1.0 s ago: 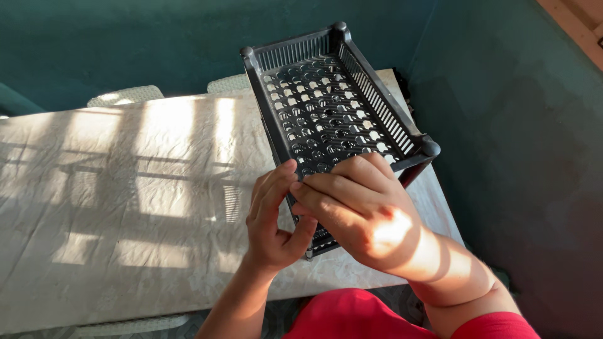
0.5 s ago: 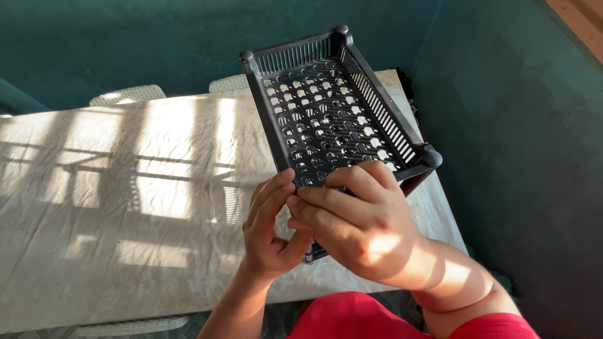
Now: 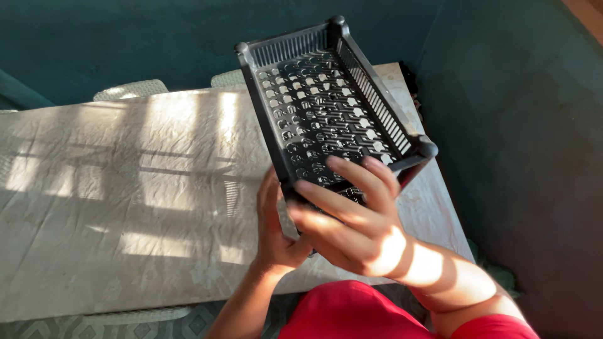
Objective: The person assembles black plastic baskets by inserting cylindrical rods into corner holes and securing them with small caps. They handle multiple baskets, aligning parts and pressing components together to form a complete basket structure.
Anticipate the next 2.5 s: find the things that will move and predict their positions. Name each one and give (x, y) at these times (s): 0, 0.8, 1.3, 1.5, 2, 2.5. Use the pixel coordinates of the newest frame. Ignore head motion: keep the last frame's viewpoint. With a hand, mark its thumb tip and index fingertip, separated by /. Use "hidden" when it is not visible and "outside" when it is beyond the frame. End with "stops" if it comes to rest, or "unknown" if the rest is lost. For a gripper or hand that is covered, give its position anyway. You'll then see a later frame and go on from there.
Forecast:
black plastic tiered basket rack: (330, 130) (339, 154) (342, 163) (340, 157) (346, 157) (344, 153)
left hand: (318, 223)/(276, 178) (414, 236)/(407, 230) (440, 222)/(435, 208) (435, 226)/(429, 217) (365, 254)/(364, 236) (294, 266)/(294, 251)
right hand: (312, 226)/(307, 213) (389, 186)/(391, 166) (392, 182)/(393, 165) (392, 185)/(392, 169) (419, 197)/(421, 183) (395, 253)/(401, 246)

